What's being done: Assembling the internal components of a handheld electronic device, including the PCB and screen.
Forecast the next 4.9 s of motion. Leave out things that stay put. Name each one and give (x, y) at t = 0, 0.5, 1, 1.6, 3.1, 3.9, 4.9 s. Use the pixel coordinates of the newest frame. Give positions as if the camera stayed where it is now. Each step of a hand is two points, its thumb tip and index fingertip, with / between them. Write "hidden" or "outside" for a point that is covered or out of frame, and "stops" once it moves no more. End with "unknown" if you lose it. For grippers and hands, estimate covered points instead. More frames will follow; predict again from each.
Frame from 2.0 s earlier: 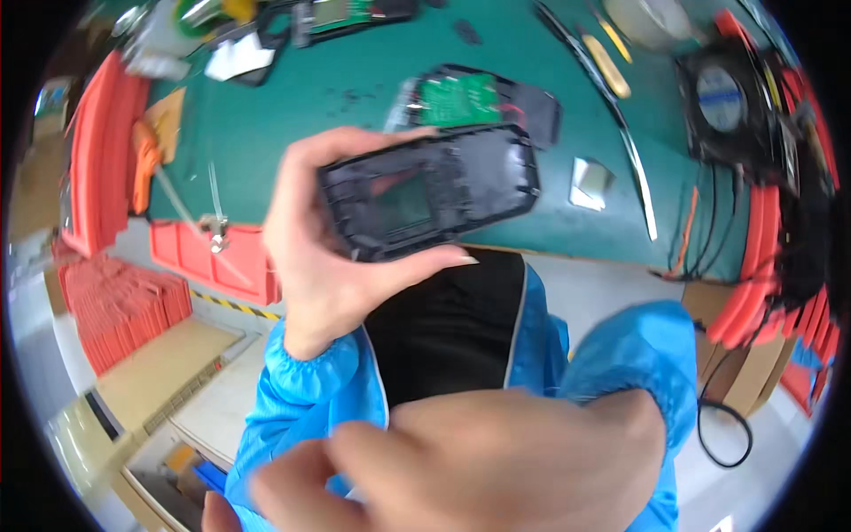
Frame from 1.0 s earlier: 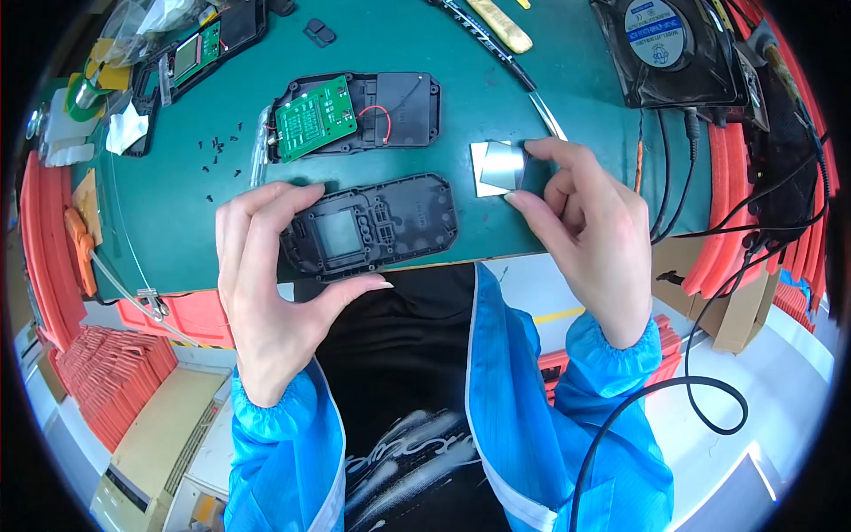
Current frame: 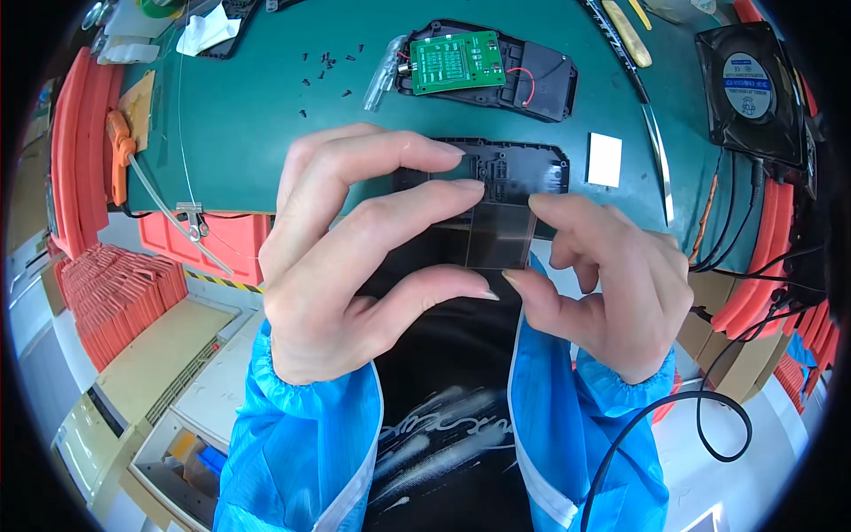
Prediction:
glass LCD panel: (500, 237) (493, 249) (515, 267) (489, 241) (515, 294) (474, 284) (468, 323)
small pink rubber connector strip: (529, 238) (526, 247) (543, 267) (633, 201) (627, 170) stops
left hand: (477, 298)/(450, 185) (476, 303)/(444, 204) (491, 317)/(471, 217) (479, 289)/(444, 201) (471, 391)/(405, 153) (474, 358)/(390, 178) (456, 418)/(329, 204)
right hand: (515, 265)/(546, 203) (556, 250)/(568, 176) (547, 256)/(562, 218) (653, 211)/(660, 211) (488, 371)/(571, 241) (467, 356)/(533, 235) (475, 457)/(528, 328)

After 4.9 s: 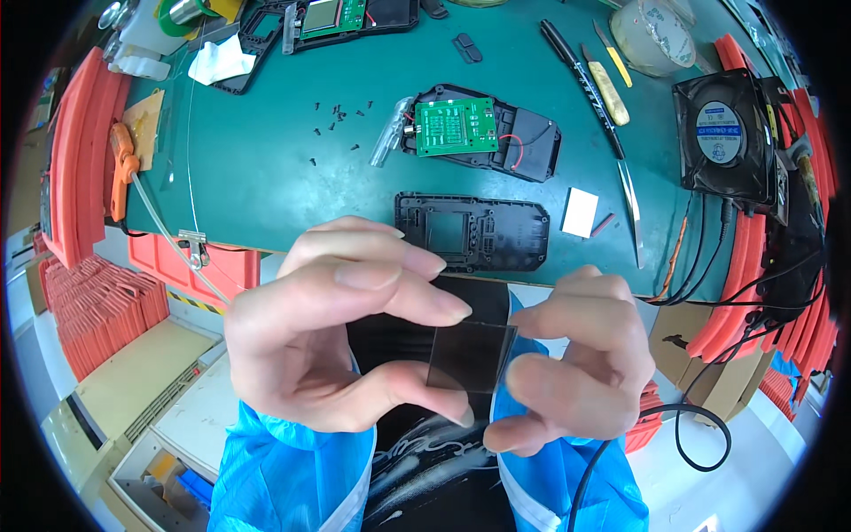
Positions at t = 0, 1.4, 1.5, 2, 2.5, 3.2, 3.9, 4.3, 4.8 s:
glass LCD panel: (469, 356) (451, 237) (449, 237) (445, 236) stops
white backlight panel with yellow stripe: (580, 213) (580, 213) (580, 213) (580, 213) (580, 213) (587, 214) (386, 291) (349, 285) (342, 299)
left hand: (455, 434)/(376, 272) (439, 291)/(422, 190) (437, 289)/(422, 192) (436, 286)/(420, 192) (438, 285)/(419, 192) (439, 283)/(418, 190) (398, 339)/(355, 250) (375, 338)/(309, 253) (379, 351)/(302, 271)
right hand: (472, 467)/(513, 360) (493, 268)/(487, 217) (494, 267)/(484, 217) (487, 263)/(487, 222) (538, 266)/(549, 236) (587, 247)/(609, 207) (417, 327)/(433, 252) (409, 341)/(425, 265) (437, 325)/(437, 292)

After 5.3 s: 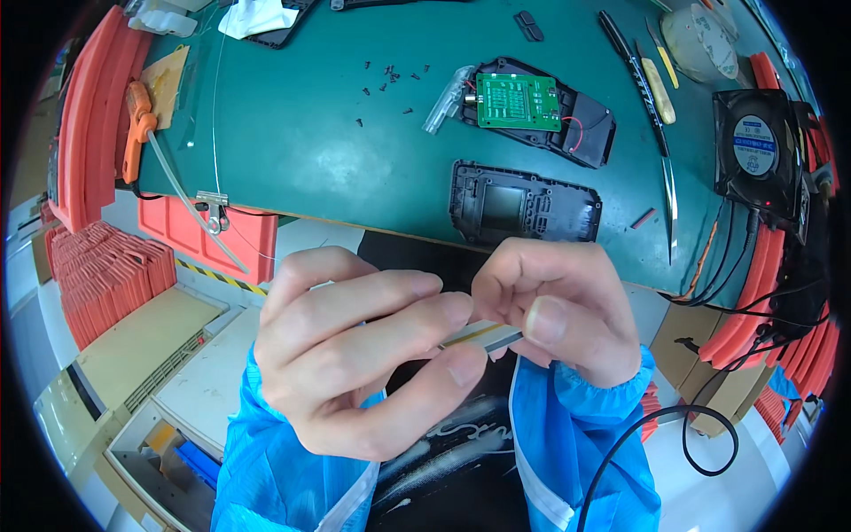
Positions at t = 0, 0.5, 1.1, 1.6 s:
white backlight panel with yellow stripe: (481, 338) (534, 227) (508, 214) (503, 213)
left hand: (458, 356)/(476, 364) (462, 289)/(449, 184) (480, 264)/(473, 159) (476, 259)/(473, 161)
right hand: (513, 314)/(494, 321) (541, 274)/(569, 219) (532, 256)/(551, 198) (530, 253)/(545, 196)

